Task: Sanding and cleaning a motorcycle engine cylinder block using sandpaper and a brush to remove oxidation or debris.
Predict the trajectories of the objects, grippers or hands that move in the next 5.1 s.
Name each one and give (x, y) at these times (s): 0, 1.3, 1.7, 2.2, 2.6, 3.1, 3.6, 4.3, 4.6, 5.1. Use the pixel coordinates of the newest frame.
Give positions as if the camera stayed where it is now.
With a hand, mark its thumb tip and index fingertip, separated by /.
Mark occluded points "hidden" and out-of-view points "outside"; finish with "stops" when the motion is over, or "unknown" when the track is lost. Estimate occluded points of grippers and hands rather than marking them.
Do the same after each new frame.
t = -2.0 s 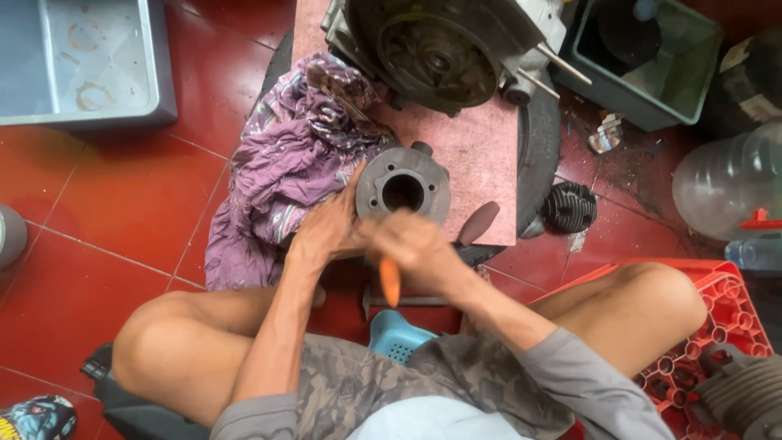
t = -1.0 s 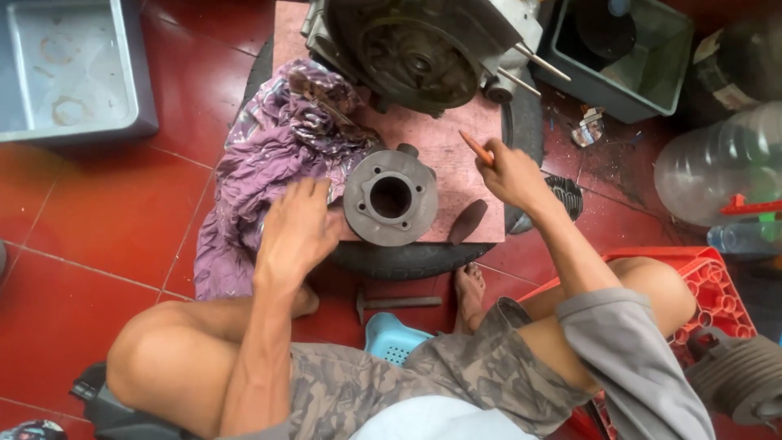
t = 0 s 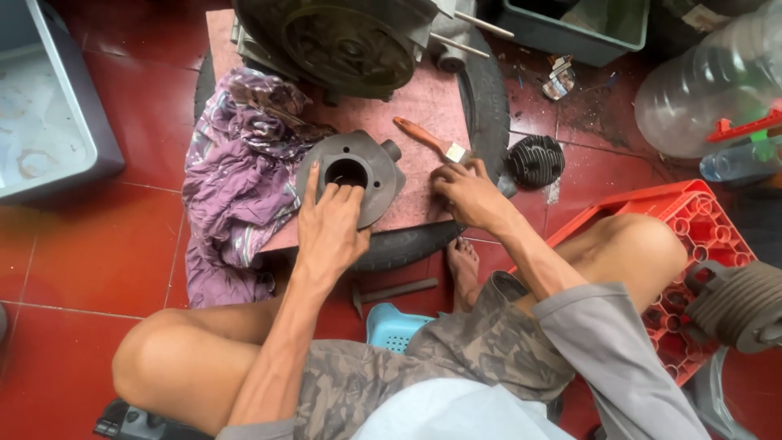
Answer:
gray metal cylinder block: (348, 178) (353, 191) stops
dark piece of sandpaper: (447, 199) (391, 141) (374, 176) (356, 161) (347, 161) (358, 188) (335, 172) (332, 170) (363, 194) (353, 188)
left hand: (362, 232)/(357, 197) (385, 236)/(363, 198) stops
right hand: (453, 209)/(437, 194) (398, 169)/(394, 152) (388, 192)/(388, 179) (377, 180)/(395, 130) (368, 173)/(388, 133) (375, 197)/(390, 179) (376, 171)/(380, 167) (370, 170)/(372, 167) (400, 193)/(401, 193) (391, 188)/(392, 187)

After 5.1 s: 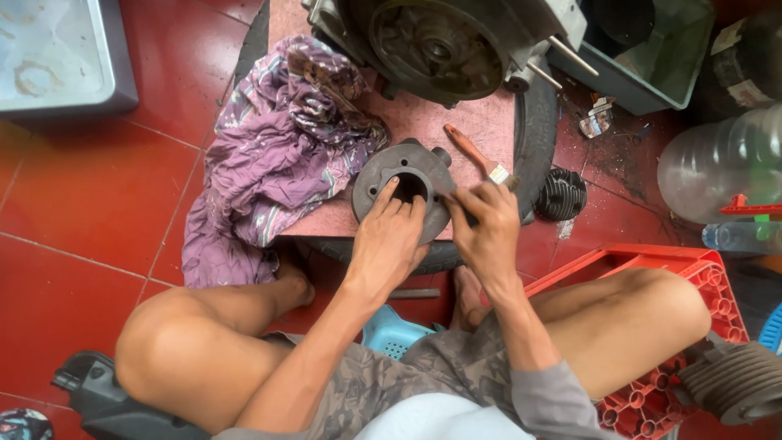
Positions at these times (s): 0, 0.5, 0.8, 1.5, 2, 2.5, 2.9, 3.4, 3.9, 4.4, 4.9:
dark piece of sandpaper: (462, 208) (441, 174) (461, 205) (449, 168) (455, 183) (463, 195) (459, 181) (466, 179) (469, 184) (475, 194) (464, 193)
right hand: (446, 197)/(448, 196) (428, 160)/(427, 163) (443, 191)/(444, 190) (431, 152)/(436, 150) (437, 166)/(441, 162) (446, 185)/(453, 180) (443, 172)/(450, 166) (442, 173)/(453, 165) (445, 170)/(452, 173) (454, 186)/(468, 189) (442, 187)/(457, 205)

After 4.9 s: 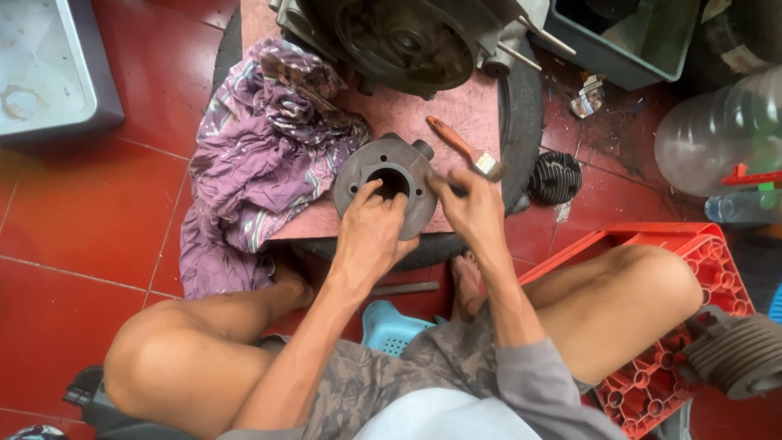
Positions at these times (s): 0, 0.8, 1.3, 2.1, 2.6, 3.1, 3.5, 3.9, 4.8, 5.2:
dark piece of sandpaper: (450, 186) (430, 160) (426, 169) (428, 170) (439, 189) (435, 181) (432, 170) (431, 160) (434, 167) (422, 162)
left hand: (412, 242)/(399, 200) (405, 249)/(400, 210) (413, 260)/(403, 213) (408, 241)/(404, 208) (412, 237)/(403, 208) (414, 239)/(405, 209) (418, 238)/(404, 207) (416, 238)/(403, 207) (412, 238)/(402, 207) (409, 239)/(402, 208)
right hand: (427, 181)/(444, 198) (424, 180)/(418, 148) (421, 187)/(418, 156) (422, 179)/(421, 149) (429, 214)/(428, 181) (435, 197)/(433, 166) (434, 186)/(433, 157) (431, 174)/(432, 143) (434, 184)/(429, 152) (432, 181)/(417, 157)

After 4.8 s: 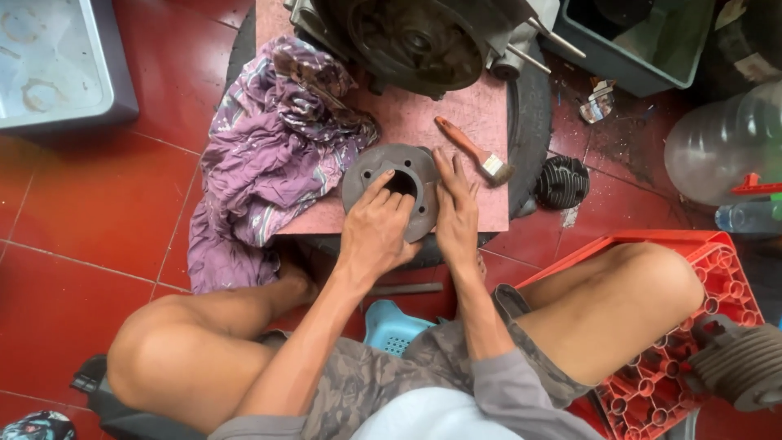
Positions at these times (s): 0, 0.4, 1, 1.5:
dark piece of sandpaper: (437, 166) (426, 161) (424, 161) (426, 184)
right hand: (437, 183)/(433, 151) (435, 180)/(421, 156) (428, 180)/(416, 154) (430, 205)/(417, 177)

